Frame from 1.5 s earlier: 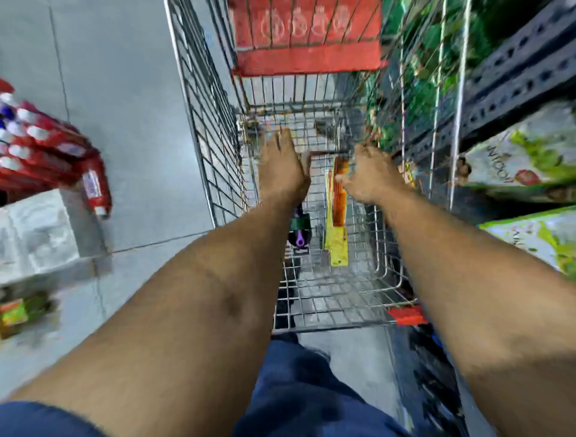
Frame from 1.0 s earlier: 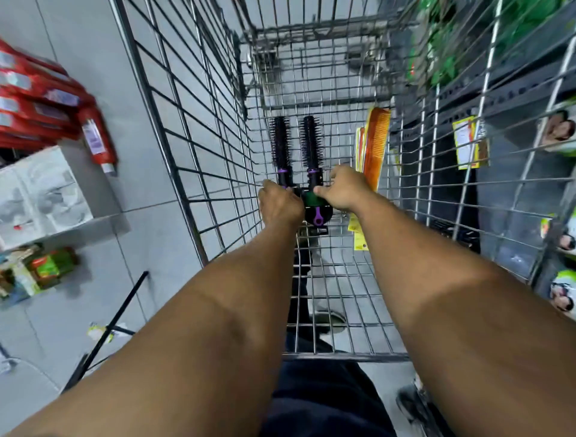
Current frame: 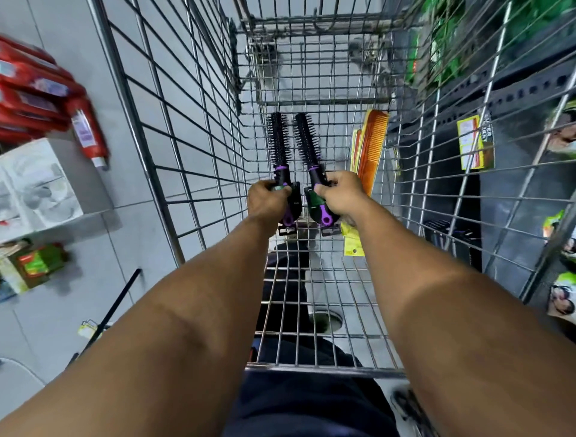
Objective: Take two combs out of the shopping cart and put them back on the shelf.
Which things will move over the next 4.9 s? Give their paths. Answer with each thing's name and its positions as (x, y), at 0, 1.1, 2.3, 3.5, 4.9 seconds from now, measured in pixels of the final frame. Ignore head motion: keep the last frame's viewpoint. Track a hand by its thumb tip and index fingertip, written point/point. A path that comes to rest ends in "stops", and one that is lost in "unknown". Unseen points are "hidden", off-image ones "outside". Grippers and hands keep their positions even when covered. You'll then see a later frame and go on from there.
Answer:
black and purple round hairbrush: (282, 168) (373, 402) hidden hidden hidden
black and purple round hairbrush: (314, 169) outside hidden hidden hidden
left hand: (289, 189)/(282, 186) (345, 313)/(348, 311) unknown
right hand: (314, 186)/(315, 185) (471, 325)/(467, 344) unknown

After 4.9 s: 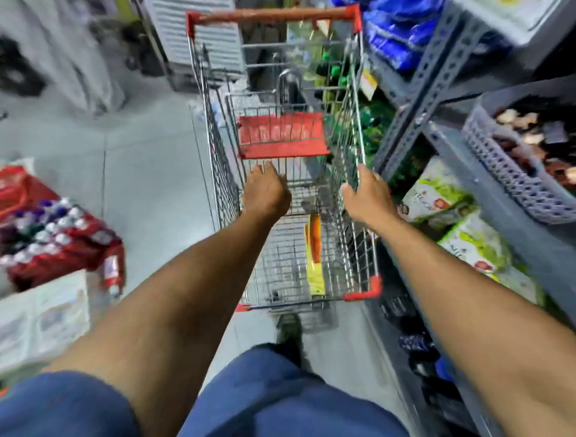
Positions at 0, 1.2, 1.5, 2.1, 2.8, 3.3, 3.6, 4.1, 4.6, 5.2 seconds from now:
orange comb on yellow card: (309, 252) (309, 252) (309, 253) (297, 247) (308, 216) (514, 288) outside outside outside outside
orange comb on yellow card: (316, 250) (316, 244) (319, 243) (318, 239) (360, 211) outside outside outside outside outside
left hand: (281, 176)/(268, 171) (302, 241)/(297, 240) (302, 241)/(298, 240) (292, 240)/(291, 235) (299, 193)/(307, 185) (526, 233)/(542, 230) outside outside outside outside
right hand: (343, 183)/(361, 166) (311, 242)/(320, 243) (315, 242)/(325, 242) (316, 237)/(324, 232) (358, 208)/(352, 205) outside outside outside outside outside

